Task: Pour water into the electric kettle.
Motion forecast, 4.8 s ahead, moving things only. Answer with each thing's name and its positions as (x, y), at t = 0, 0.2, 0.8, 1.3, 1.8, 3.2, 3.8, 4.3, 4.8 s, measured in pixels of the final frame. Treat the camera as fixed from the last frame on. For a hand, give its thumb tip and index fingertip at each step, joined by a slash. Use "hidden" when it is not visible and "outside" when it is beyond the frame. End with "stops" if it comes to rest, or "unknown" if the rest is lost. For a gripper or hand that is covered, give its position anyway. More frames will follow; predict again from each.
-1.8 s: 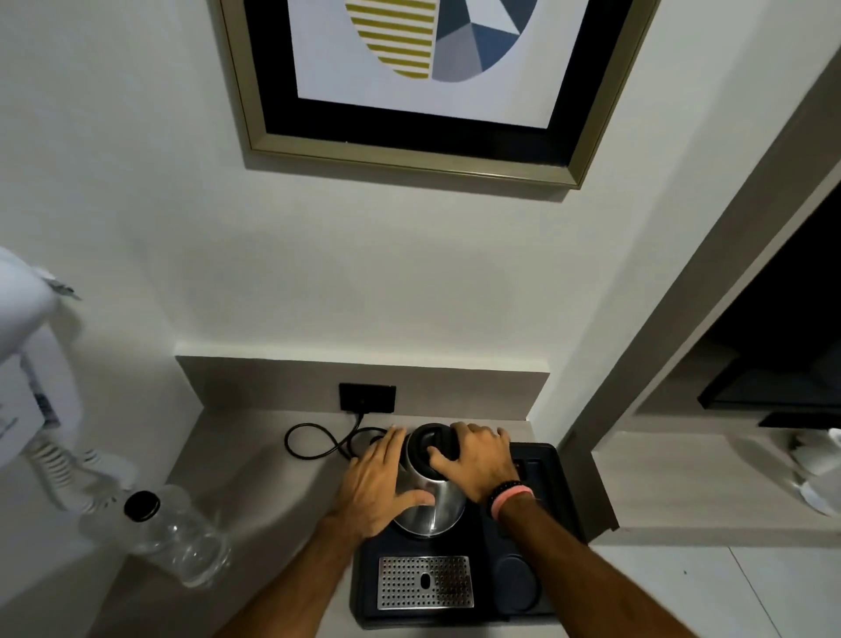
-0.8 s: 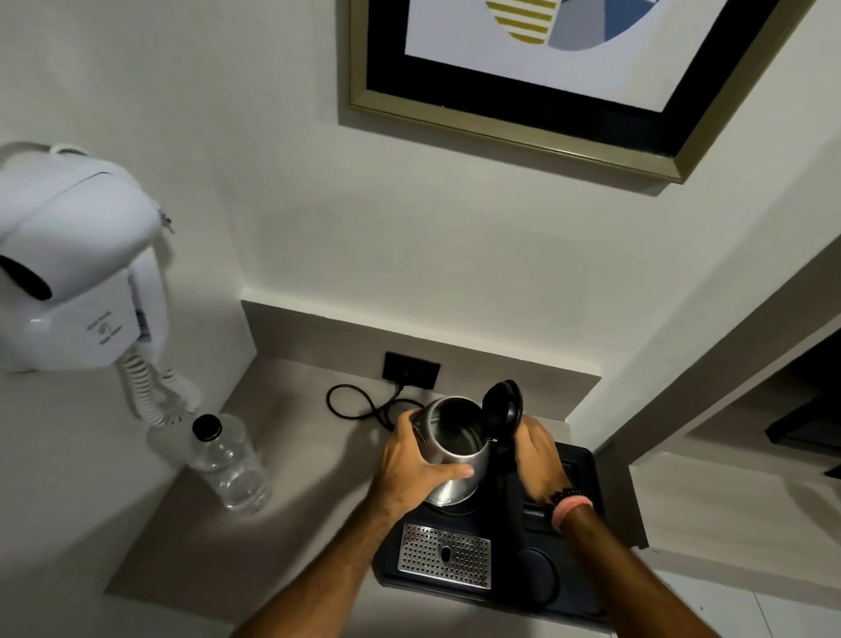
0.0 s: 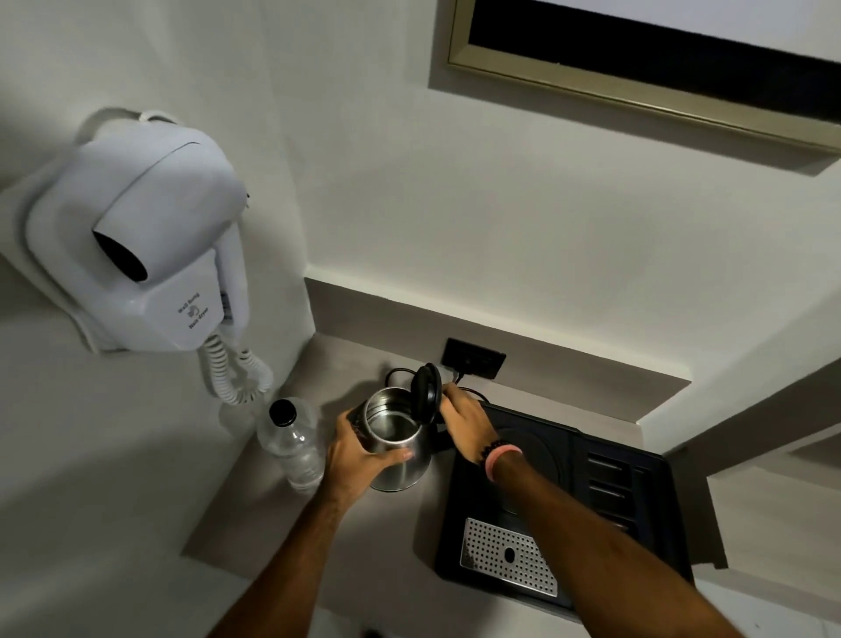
clear plastic water bottle: (294, 446) (294, 446) (294, 446) (303, 453) (299, 442) (311, 456) stops
small black bottle cap: (282, 413) (282, 413) (282, 413) (284, 411) (347, 500) (349, 512) stops
left hand: (416, 458)/(366, 411) (412, 460)/(363, 414) (297, 420)/(268, 396) (313, 412)/(281, 409) (360, 512)/(347, 493) (335, 476)/(331, 411) (329, 484)/(325, 416) (332, 485)/(327, 408) (336, 486)/(329, 413)
right hand: (437, 392)/(430, 403) (435, 390)/(427, 388) (436, 395)/(453, 354) stops

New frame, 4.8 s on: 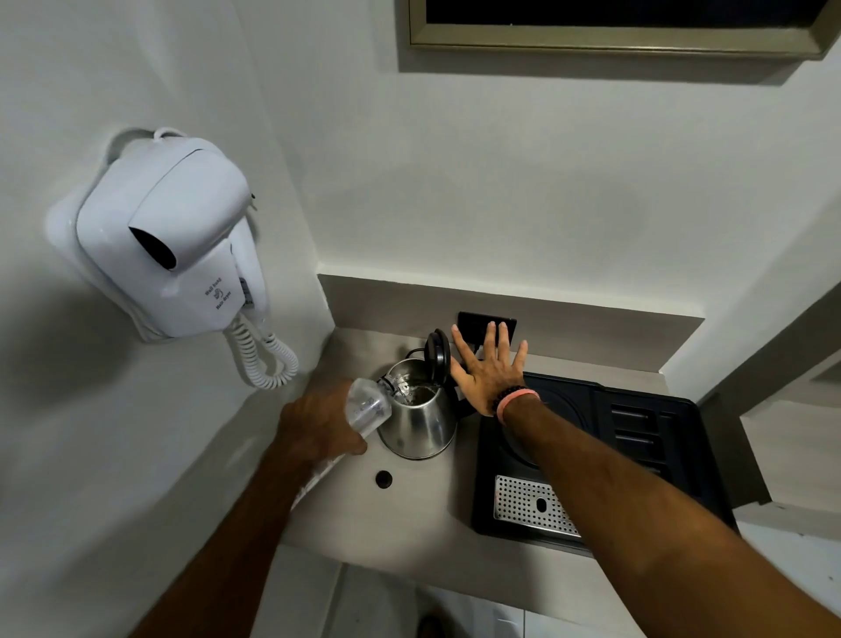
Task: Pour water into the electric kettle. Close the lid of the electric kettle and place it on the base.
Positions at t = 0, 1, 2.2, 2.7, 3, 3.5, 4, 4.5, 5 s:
stainless steel electric kettle with black lid: (417, 410) (417, 410) (417, 410) (417, 410) (417, 410) (423, 405) (425, 407) (424, 408) (511, 386)
clear plastic water bottle: (342, 425) (321, 424) (318, 428) (322, 428) (324, 429) (320, 424) stops
small black bottle cap: (384, 479) (384, 479) (295, 385) (301, 388) stops
left hand: (366, 449)/(352, 386) (362, 434)/(300, 414) (307, 387)/(293, 381) (314, 391)/(305, 388) (303, 399)/(303, 386) (403, 379)/(375, 355) (440, 387)/(386, 351) (446, 420)/(394, 362) (542, 404)/(490, 329)
right hand: (451, 360)/(460, 326) (450, 361)/(457, 329) (451, 364)/(455, 333) (451, 365)/(455, 333) (448, 363)/(454, 332) (429, 365)/(445, 333) (443, 374)/(452, 338) (457, 388)/(456, 370) (554, 369)/(554, 351)

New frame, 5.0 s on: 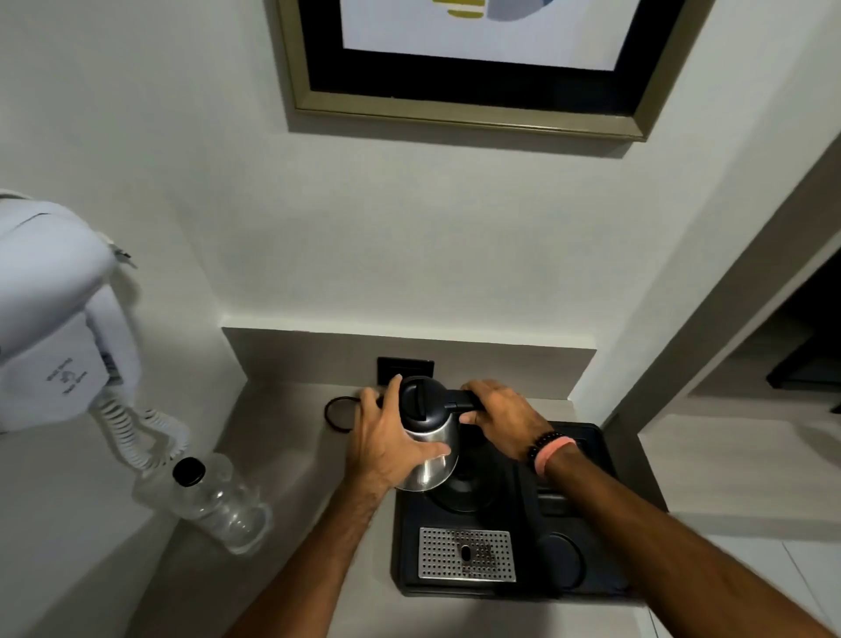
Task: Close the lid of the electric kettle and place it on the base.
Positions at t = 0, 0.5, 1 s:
stainless steel electric kettle with black lid: (426, 434) (482, 453) (481, 459)
left hand: (452, 453)/(400, 379) (508, 477)/(465, 401) (490, 462)/(427, 390)
right hand: (463, 415)/(462, 396) (521, 442)/(522, 419) (524, 463)/(550, 418)

